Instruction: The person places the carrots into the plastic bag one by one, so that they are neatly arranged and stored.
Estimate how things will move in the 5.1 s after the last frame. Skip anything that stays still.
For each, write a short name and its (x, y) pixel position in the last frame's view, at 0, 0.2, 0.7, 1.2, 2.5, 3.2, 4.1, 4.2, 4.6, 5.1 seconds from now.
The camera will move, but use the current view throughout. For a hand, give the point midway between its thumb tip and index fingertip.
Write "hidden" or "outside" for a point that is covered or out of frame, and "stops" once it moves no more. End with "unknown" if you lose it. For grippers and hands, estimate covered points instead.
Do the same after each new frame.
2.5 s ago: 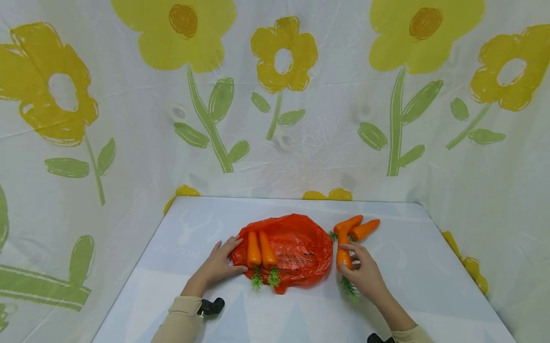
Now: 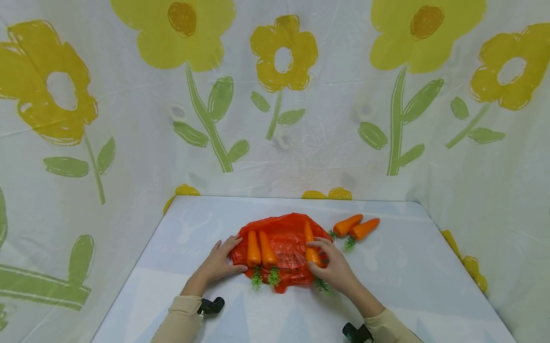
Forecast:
orange toy carrot with green leaves: (312, 250) (310, 250) (304, 249) (299, 249) (287, 249) (282, 250) stops
right hand: (306, 255) (304, 256) (298, 254) (293, 255) (280, 253) (275, 253) (275, 253) (275, 254) (276, 253) (281, 253)

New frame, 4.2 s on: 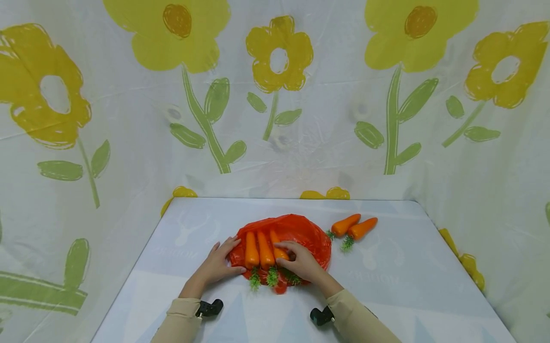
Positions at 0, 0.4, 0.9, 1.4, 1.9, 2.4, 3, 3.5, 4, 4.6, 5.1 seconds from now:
right hand: (273, 254) (274, 254) (279, 253) (284, 254) (290, 253) (296, 252) (303, 252) (308, 251) (314, 249) (322, 248) (329, 248)

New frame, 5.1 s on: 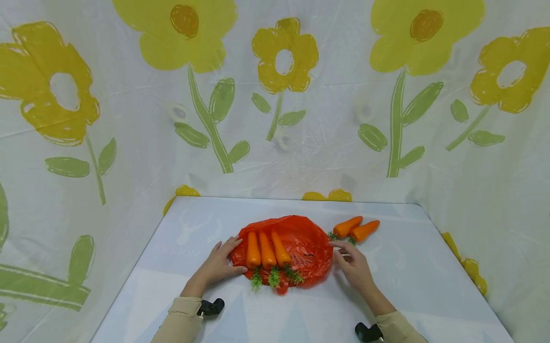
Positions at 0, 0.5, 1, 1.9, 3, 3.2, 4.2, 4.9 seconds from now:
orange toy carrot with green leaves: (363, 232) (363, 232) (363, 232) (363, 232) (363, 230) (363, 230) (364, 238) (369, 244)
right hand: (331, 249) (335, 247) (341, 244) (354, 238) (362, 232) (361, 231) (358, 239) (368, 244)

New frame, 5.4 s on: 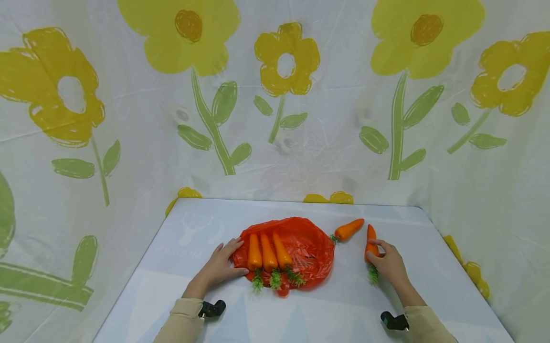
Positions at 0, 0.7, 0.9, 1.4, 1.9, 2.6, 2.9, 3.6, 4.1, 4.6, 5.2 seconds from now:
orange toy carrot with green leaves: (372, 248) (371, 250) (372, 250) (371, 249) (369, 250) (365, 251) (362, 250) (357, 250) (352, 249) (349, 250) (344, 249)
right hand: (368, 249) (368, 252) (368, 252) (368, 251) (367, 251) (362, 252) (359, 252) (354, 252) (350, 252) (346, 253) (341, 253)

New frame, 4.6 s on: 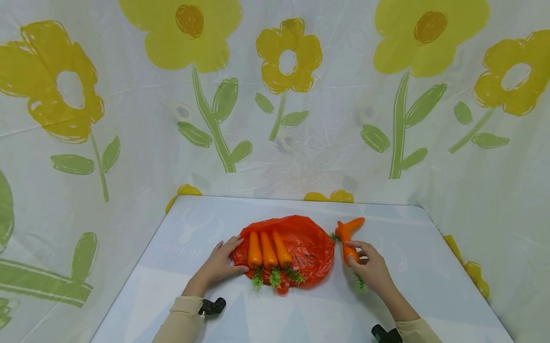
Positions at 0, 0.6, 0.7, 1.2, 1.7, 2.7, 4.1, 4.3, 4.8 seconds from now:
orange toy carrot with green leaves: (349, 249) (344, 248) (343, 248) (340, 248) (335, 247) (329, 247) (315, 250) (312, 250) (307, 250)
right hand: (346, 252) (342, 252) (341, 253) (337, 253) (333, 252) (326, 253) (312, 257) (310, 256) (305, 256)

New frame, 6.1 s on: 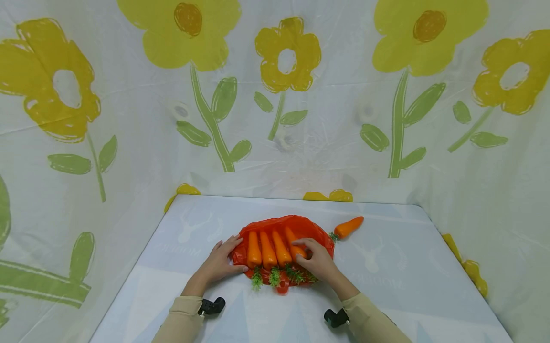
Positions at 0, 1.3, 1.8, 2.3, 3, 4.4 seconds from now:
right hand: (292, 252) (290, 254) (294, 252) (298, 252) (304, 251) (323, 245)

